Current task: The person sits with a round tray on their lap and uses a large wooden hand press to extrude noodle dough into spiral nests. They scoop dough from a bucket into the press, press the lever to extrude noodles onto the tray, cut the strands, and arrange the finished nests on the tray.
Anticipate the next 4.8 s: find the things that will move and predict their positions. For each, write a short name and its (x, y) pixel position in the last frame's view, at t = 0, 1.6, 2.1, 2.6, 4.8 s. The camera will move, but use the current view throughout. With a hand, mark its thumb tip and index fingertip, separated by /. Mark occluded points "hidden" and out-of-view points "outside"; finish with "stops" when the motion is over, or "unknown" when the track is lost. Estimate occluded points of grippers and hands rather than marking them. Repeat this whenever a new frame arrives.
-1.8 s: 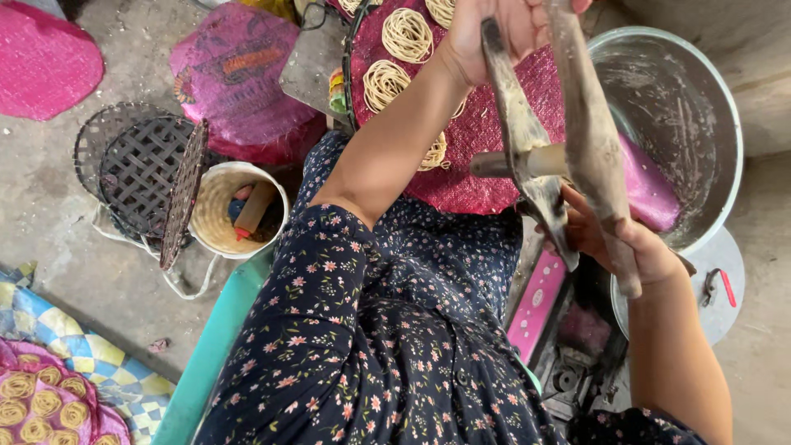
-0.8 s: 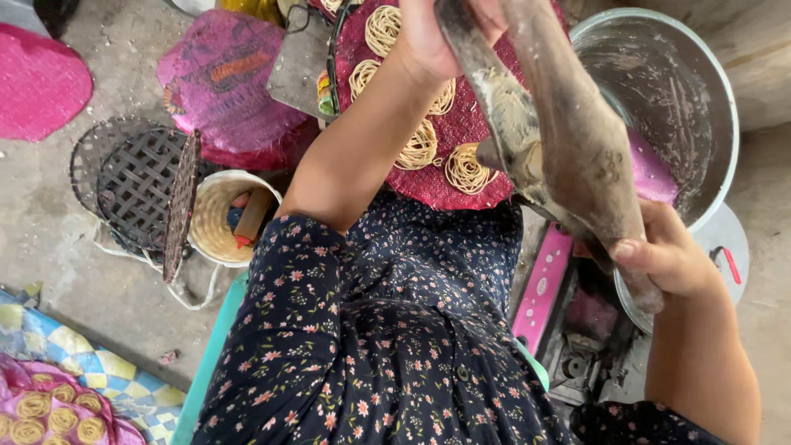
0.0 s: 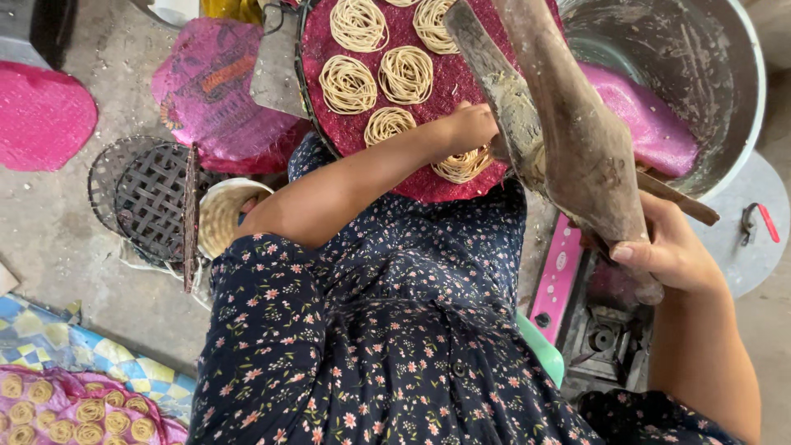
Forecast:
wooden press handle with metal barrel: (519, 130) (534, 66) (509, 55) (507, 98) (562, 55)
wooden press handle with white plunger: (587, 142) (580, 56) (564, 50) (552, 101) (614, 50)
right hand: (618, 255)/(592, 201) (633, 133)/(606, 132) (614, 139)/(605, 130) (601, 185)/(588, 174) (667, 120)/(665, 94)

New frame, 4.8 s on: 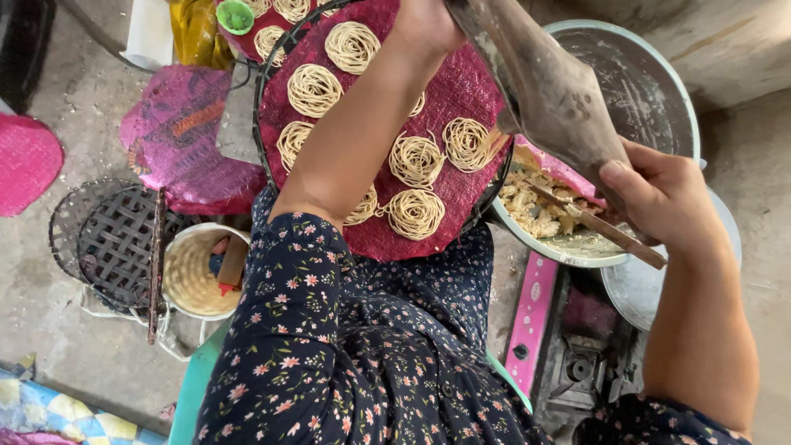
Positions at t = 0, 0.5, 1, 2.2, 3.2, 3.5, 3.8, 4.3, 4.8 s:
wooden press handle with metal barrel: (513, 105) (495, 139) (493, 130) (279, 234) (298, 233) (309, 227) (433, 189) (529, 209) (482, 168)
wooden press handle with white plunger: (559, 101) (533, 135) (527, 125) (233, 218) (249, 214) (268, 211) (458, 180) (609, 233) (625, 207)
round tray with dark pink liner: (386, 130) (386, 130) (386, 130) (413, 115) (419, 119) (419, 127) (419, 141) stops
right hand: (610, 166)/(608, 140) (578, 197)/(564, 180) (568, 190)/(553, 181) (515, 151)/(507, 152) (480, 210)/(475, 209) (435, 247)/(422, 248) (529, 199)/(517, 161) (576, 241)/(611, 197) (691, 238)/(716, 225)

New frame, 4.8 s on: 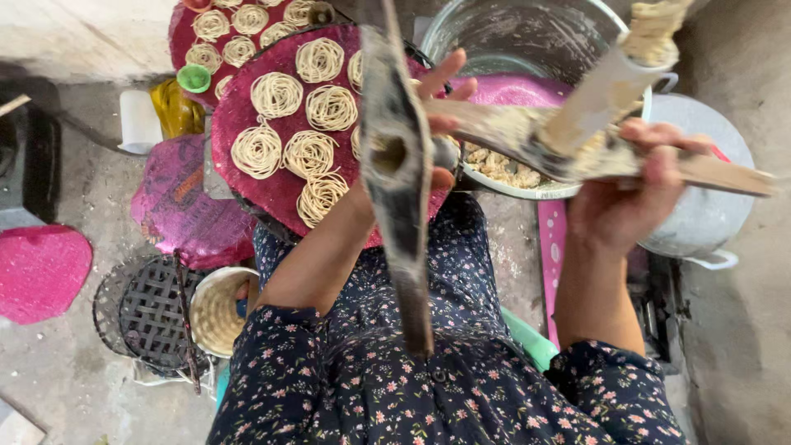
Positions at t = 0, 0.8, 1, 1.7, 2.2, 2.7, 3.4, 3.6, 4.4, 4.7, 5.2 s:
wooden press handle with metal barrel: (393, 151) (293, 169) (273, 155) (278, 173) (304, 170) (385, 90) (355, 92) (346, 82) (488, 135) (508, 121) (483, 102)
wooden press handle with white plunger: (569, 146) (435, 162) (426, 145) (429, 163) (449, 160) (482, 92) (463, 111) (471, 132) (457, 188) (476, 189) (472, 173)
long wooden spatula: hidden (564, 193) (560, 189) (572, 210) (536, 217) (549, 197) (504, 203) (529, 200) (653, 103) (662, 65) (699, 45)
left hand: (450, 180)/(452, 117) (370, 183)/(351, 133) (354, 169)/(329, 117) (358, 194)/(339, 132) (378, 188)/(361, 140) (400, 89)/(419, 54) (412, 114)/(404, 65) (413, 124)/(407, 69) (480, 138)/(483, 121) (486, 123)/(485, 115) (476, 106)/(473, 98)
right hand: (663, 158)/(687, 135) (561, 199)/(554, 186) (568, 192)/(564, 194) (544, 215)/(545, 212) (537, 219)/(538, 222) (531, 195)/(527, 188) (485, 201)/(485, 199) (517, 200)/(509, 193) (661, 119)/(652, 87) (587, 89)/(584, 81) (658, 61)/(682, 33)

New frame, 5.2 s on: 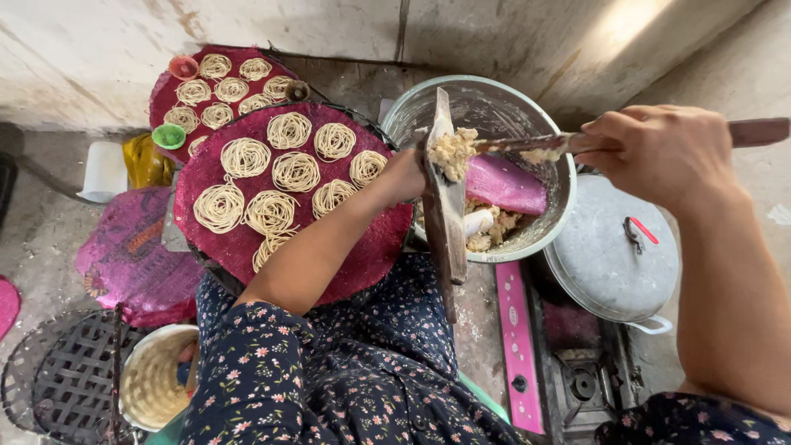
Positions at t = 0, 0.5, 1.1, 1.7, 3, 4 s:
wooden press handle with metal barrel: (445, 173) (453, 182) (460, 188) (438, 150) (447, 169) (461, 172)
wooden press handle with white plunger: (435, 235) (433, 247) (434, 246) (457, 240) (438, 232) (447, 234)
long wooden spatula: (612, 141) (560, 160) (574, 151) (515, 179) (596, 164) (499, 137)
left hand: (439, 176)/(436, 169) (432, 182)/(435, 176) (433, 189)/(431, 183) (445, 159)/(448, 153) (433, 176)/(434, 166) (445, 176)/(445, 164)
right hand: (579, 151)/(595, 131) (505, 181)/(501, 162) (507, 170)/(518, 159) (516, 190)/(526, 182) (571, 170)/(585, 161) (517, 170)/(521, 162)

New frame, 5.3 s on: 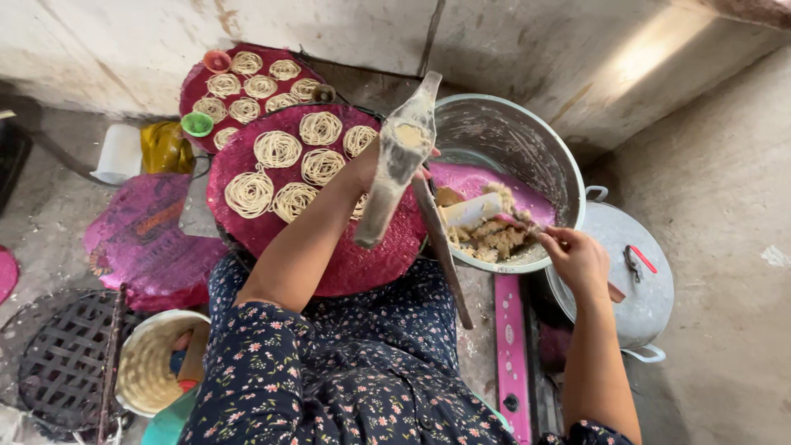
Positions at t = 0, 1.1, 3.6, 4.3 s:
wooden press handle with metal barrel: (405, 142) (364, 203) (400, 229) (422, 242)
wooden press handle with white plunger: (433, 222) (471, 187) (449, 223) (471, 244)
long wooden spatula: (556, 245) (493, 250) stops
left hand: (424, 157)/(432, 142) (362, 231)/(371, 219) (304, 120)/(344, 154) (417, 218)/(427, 227)
right hand: (540, 235)/(554, 224) (441, 238)/(494, 160) (508, 308)/(482, 284) (519, 335)/(496, 298)

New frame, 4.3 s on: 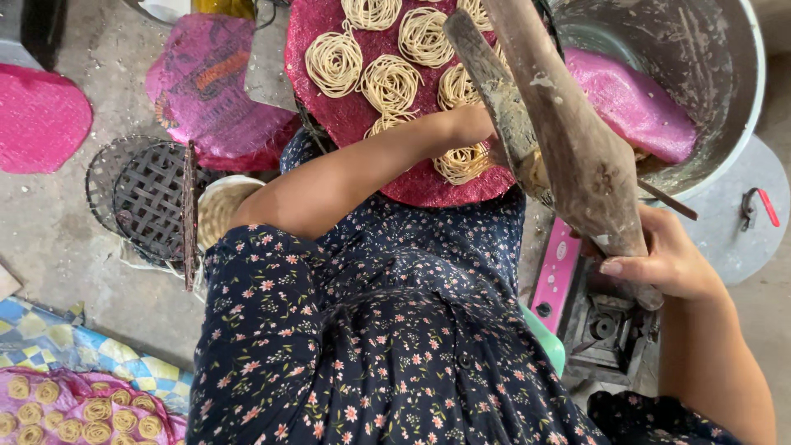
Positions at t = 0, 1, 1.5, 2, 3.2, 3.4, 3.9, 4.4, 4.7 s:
wooden press handle with metal barrel: (519, 142) (550, 103) (552, 115) (532, 110) (651, 112) (600, 120) (609, 121) (656, 115) (684, 132)
wooden press handle with white plunger: (583, 155) (605, 100) (606, 112) (580, 115) (697, 109) (627, 115) (635, 101) (683, 86) (714, 92)
brown woven bamboo rack: (190, 215) (190, 215) (190, 215) (190, 215) (190, 215) (190, 215) (190, 215) (214, 209) (228, 216)
right hand: (613, 270)/(593, 222) (636, 178)/(595, 167) (635, 206)/(611, 194) (611, 210)/(600, 182) (658, 175)/(629, 179) (617, 152)/(598, 159) (623, 131)/(614, 150) (677, 125)/(673, 138) (709, 132)/(703, 147)

